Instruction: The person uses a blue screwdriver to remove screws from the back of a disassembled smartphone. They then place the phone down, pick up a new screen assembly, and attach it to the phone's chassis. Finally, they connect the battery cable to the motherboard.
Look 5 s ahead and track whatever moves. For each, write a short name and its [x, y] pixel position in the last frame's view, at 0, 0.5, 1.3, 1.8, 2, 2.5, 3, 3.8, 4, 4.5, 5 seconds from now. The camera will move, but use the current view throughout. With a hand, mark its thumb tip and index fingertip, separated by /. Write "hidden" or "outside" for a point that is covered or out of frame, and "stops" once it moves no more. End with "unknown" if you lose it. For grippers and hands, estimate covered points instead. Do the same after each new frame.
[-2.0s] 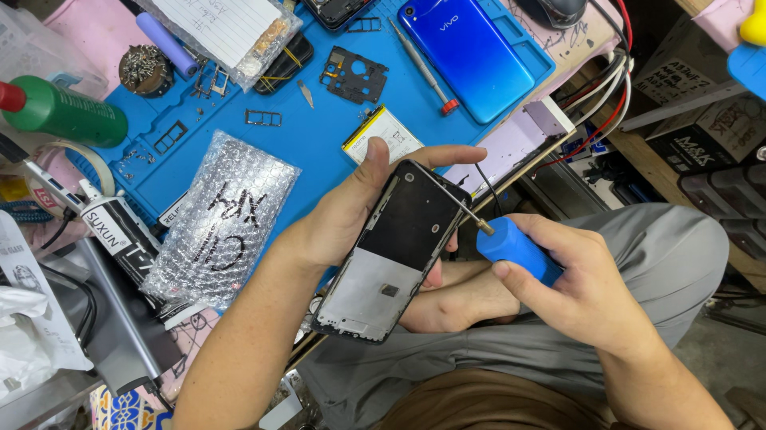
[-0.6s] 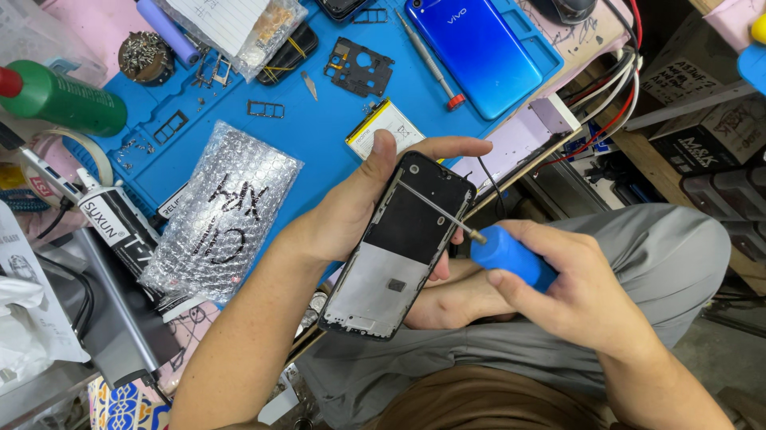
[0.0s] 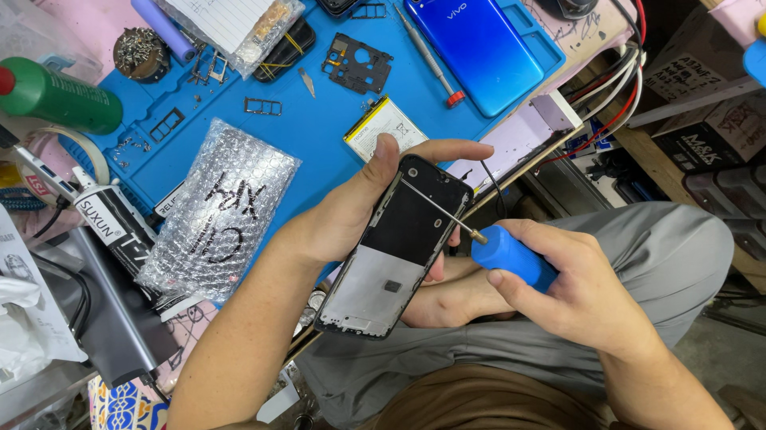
black and silver phone chassis: [395, 246] [397, 247] [396, 247] [393, 248] [393, 249] [394, 249] [394, 248] [395, 250] [396, 250] [392, 227] [347, 148]
blue electric screwdriver: [511, 257] [513, 260] [508, 264] [508, 263] [501, 274] [502, 272] [505, 269] [499, 273] [500, 275] [494, 287] [424, 283]
left hand: [379, 132]/[486, 149] [382, 137]/[489, 151] [383, 143]/[490, 152] [380, 138]/[490, 144] [373, 138]/[486, 150] [377, 143]/[488, 152] [374, 146]/[487, 154] [380, 146]/[488, 155] [379, 148]/[486, 156] [358, 132]/[464, 134] [217, 88]/[341, 58]
right hand: [496, 276]/[490, 233] [497, 277]/[491, 232] [493, 285]/[487, 239] [494, 285]/[485, 238] [490, 293]/[481, 248] [491, 292]/[482, 246] [491, 292]/[483, 245] [487, 296]/[476, 253] [487, 298]/[476, 254] [484, 308]/[473, 265] [415, 300]/[410, 269]

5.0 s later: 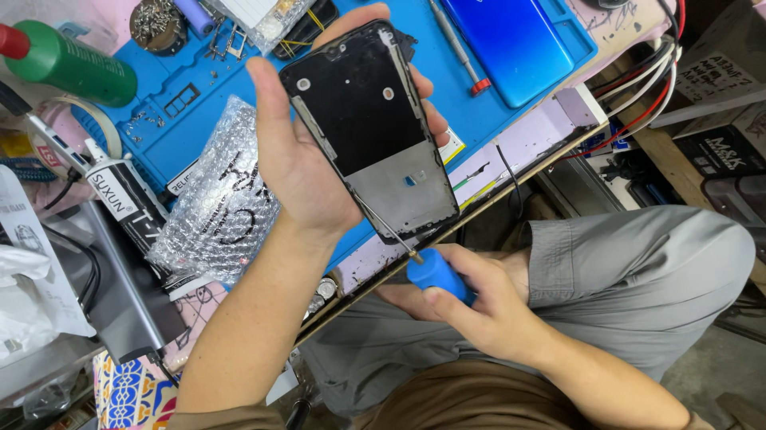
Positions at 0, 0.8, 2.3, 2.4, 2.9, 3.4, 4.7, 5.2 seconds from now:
black and silver phone chassis: [372, 134] [363, 129] [347, 129] [351, 128] [364, 135] [359, 124] [366, 133] [369, 136]
blue electric screwdriver: [437, 277] [432, 271] [446, 288] [442, 286] [433, 273] [474, 276] [471, 262] [472, 263]
left hand: [241, 63]/[371, 38] [224, 84]/[350, 44] [211, 80]/[360, 85] [214, 77]/[364, 88] [236, 82]/[379, 80] [220, 74]/[368, 82] [240, 71]/[380, 82] [243, 75]/[384, 84]
right hand: [428, 294]/[423, 262] [423, 289]/[417, 254] [438, 311]/[432, 276] [434, 306]/[426, 267] [426, 291]/[417, 257] [469, 276]/[456, 255] [465, 269]/[453, 243] [464, 271]/[453, 242]

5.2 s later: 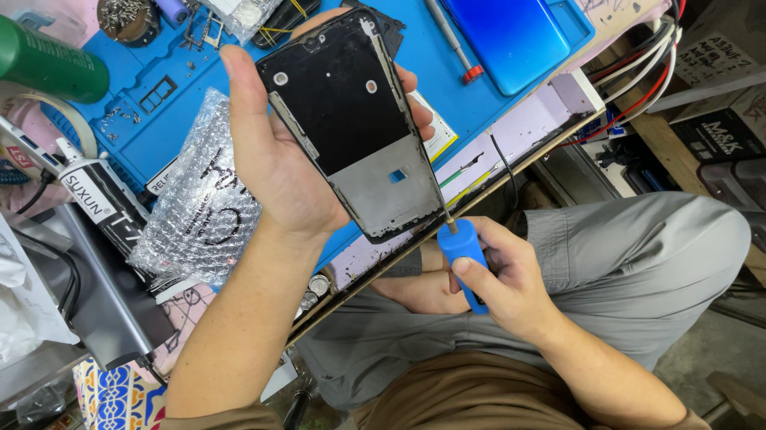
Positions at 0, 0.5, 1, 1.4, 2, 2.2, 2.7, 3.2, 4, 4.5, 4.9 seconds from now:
black and silver phone chassis: [354, 127] [354, 127] [372, 137] [389, 150] [393, 159] [394, 161] [357, 125] [379, 120] [365, 152] [354, 144] [369, 163]
blue electric screwdriver: [464, 256] [462, 251] [466, 246] [472, 232] [467, 224] [468, 225] [469, 242] [467, 257] [501, 232] [492, 252] [497, 244]
left hand: [217, 62]/[367, 71] [220, 55]/[374, 54] [249, 63]/[380, 46] [279, 72]/[402, 74] [298, 71]/[419, 77] [298, 71]/[417, 80] [231, 46]/[360, 28] [296, 190]/[388, 22] [457, 199]/[417, 89] [441, 182]/[387, 87] [448, 202]/[412, 107]
right hand: [457, 264]/[446, 235] [456, 258]/[445, 232] [460, 249]/[448, 225] [469, 233]/[454, 208] [461, 229]/[450, 200] [462, 230]/[450, 198] [467, 249]/[448, 216] [491, 255]/[447, 241] [506, 232]/[477, 186] [486, 252]/[472, 220] [492, 243]/[476, 206]

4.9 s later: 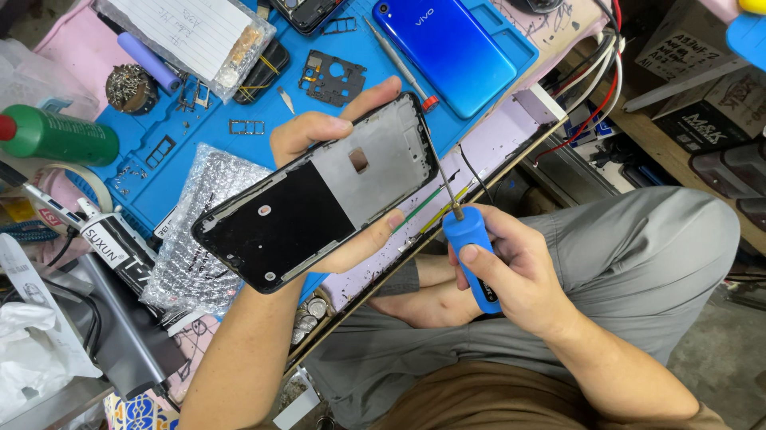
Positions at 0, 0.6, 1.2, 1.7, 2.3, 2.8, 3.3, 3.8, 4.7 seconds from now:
black and silver phone chassis: [320, 191] [321, 192] [324, 191] [337, 190] [339, 197] [339, 199] [346, 200] [354, 205] [350, 207]
blue electric screwdriver: [472, 251] [470, 244] [475, 244] [468, 249] [455, 254] [454, 254] [457, 254] [453, 257] [448, 257]
left hand: [404, 217]/[343, 140] [400, 221]/[354, 139] [404, 222]/[362, 139] [413, 224]/[382, 132] [411, 228]/[393, 139] [410, 231]/[397, 143] [410, 231]/[404, 144] [412, 237]/[412, 152] [412, 241]/[409, 153]
right hand: [465, 250]/[450, 217] [465, 249]/[451, 214] [468, 249]/[452, 216] [460, 259]/[445, 224] [453, 267]/[437, 227] [449, 268]/[432, 232] [454, 270]/[437, 233] [452, 275]/[438, 245] [448, 277]/[437, 256]

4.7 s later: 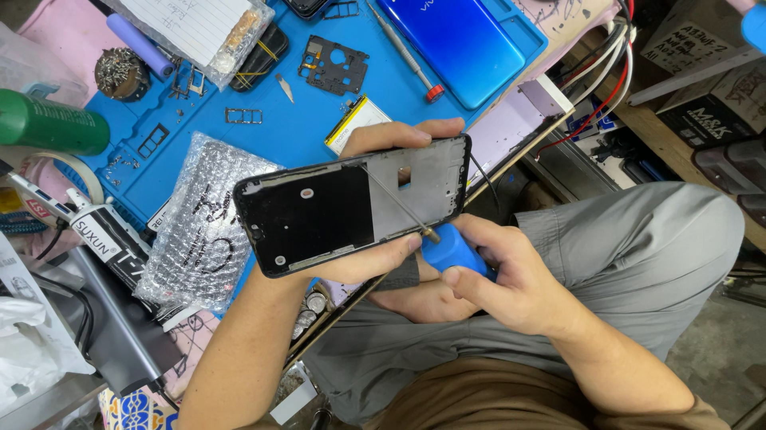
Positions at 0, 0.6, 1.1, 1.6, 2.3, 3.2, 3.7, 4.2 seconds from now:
black and silver phone chassis: [356, 203] [339, 200] [340, 200] [319, 171] [319, 168] [343, 181] [359, 172] [420, 130]
blue electric screwdriver: [454, 256] [482, 252] [478, 252] [543, 217] outside outside stops
left hand: [418, 239]/[417, 149] [412, 236]/[404, 140] [413, 238]/[406, 141] [408, 212]/[385, 96] [401, 219]/[388, 95] [395, 226]/[412, 108] [393, 228]/[426, 117] [406, 225]/[429, 176]
right hand: [452, 275]/[441, 253] [475, 262]/[462, 227] [472, 262]/[456, 227] [532, 228]/[520, 180] outside unknown

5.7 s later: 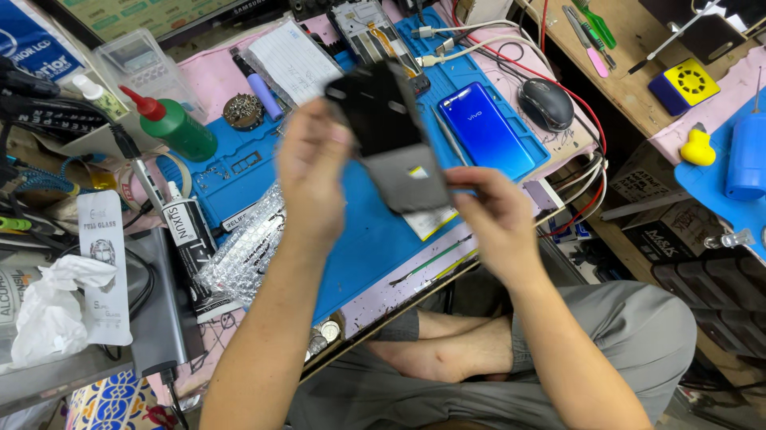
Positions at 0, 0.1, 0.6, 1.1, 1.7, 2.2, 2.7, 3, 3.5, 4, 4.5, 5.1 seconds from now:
black and silver phone chassis: [389, 137] [307, 99] [219, 102] [224, 82] [445, 165] [448, 171] [476, 152] [476, 152] [476, 152] [476, 152] [476, 152] [457, 160]
bubble wrap pouch: [243, 248] [243, 248] [259, 232] [317, 249] [643, 200] [531, 212] [506, 211] [500, 212] [517, 205] [481, 260] [445, 273] [445, 273]
replacement screen with orange flex cable: hidden hidden hidden hidden hidden hidden hidden hidden [433, 187] [366, 148] [435, 209] [524, 218]
left hand: [340, 128]/[329, 100] [256, 108]/[243, 89] [164, 128]/[129, 109] [181, 114]/[164, 95] [384, 165]/[394, 152] [365, 198]/[398, 177] [430, 215]/[435, 188] [421, 209]/[430, 205] [382, 165]/[389, 149] [308, 117]/[306, 116] [408, 162]/[404, 159] [452, 217]/[426, 150]
right hand: [456, 195]/[449, 171] [411, 203]/[397, 188] [303, 235]/[274, 216] [363, 260]/[339, 234] [623, 258]/[591, 198] [546, 244]/[537, 201] [530, 242]/[509, 204] [523, 234]/[506, 206] [538, 232]/[526, 200] [506, 269]/[484, 243] [532, 242]/[509, 229] [543, 240]/[499, 209]

